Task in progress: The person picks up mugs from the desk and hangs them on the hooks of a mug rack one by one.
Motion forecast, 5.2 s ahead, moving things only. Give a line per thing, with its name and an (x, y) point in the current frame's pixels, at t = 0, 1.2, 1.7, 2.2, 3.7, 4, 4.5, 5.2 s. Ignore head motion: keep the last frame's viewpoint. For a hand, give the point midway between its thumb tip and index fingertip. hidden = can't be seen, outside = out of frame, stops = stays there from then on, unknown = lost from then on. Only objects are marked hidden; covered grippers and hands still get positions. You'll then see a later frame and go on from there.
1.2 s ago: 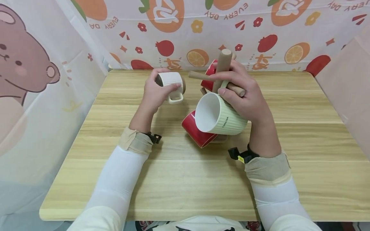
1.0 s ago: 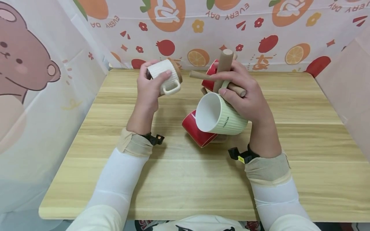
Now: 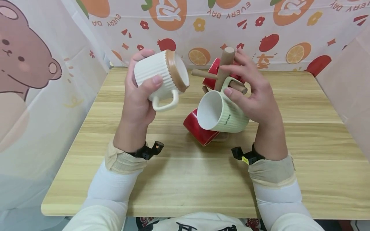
white ribbed mug with brown base: (161, 76) (189, 113) (191, 111) (196, 108) (196, 113) (179, 96) (161, 70) (185, 80)
left hand: (145, 63) (180, 100) (180, 97) (174, 94) (189, 116) (171, 96) (154, 68) (178, 78)
right hand: (217, 79) (183, 129) (185, 126) (197, 109) (205, 100) (212, 92) (225, 68) (218, 66)

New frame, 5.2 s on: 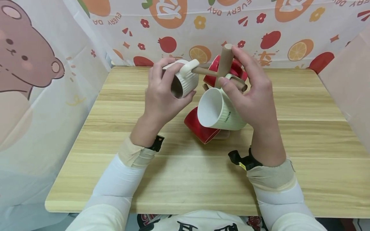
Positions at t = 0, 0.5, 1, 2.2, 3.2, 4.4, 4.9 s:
white ribbed mug with brown base: (184, 78) (188, 81) (192, 84) (196, 86) (198, 88) stops
left hand: (178, 76) (184, 80) (185, 82) (188, 81) (191, 84) stops

